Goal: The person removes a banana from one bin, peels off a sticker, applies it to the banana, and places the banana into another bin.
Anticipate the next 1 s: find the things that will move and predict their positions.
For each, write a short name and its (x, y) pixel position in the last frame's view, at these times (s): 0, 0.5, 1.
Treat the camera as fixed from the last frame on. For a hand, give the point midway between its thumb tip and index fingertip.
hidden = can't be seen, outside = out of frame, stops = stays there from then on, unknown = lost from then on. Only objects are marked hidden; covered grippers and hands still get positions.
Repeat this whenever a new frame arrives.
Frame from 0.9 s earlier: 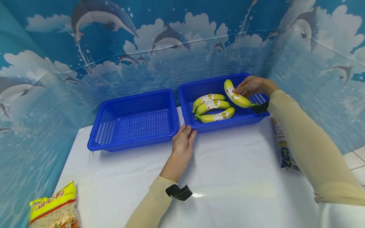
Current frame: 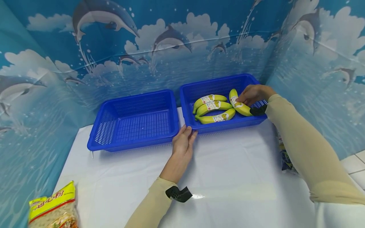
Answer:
left hand: (195, 126) (195, 126) (198, 135)
right hand: (243, 101) (243, 104) (242, 89)

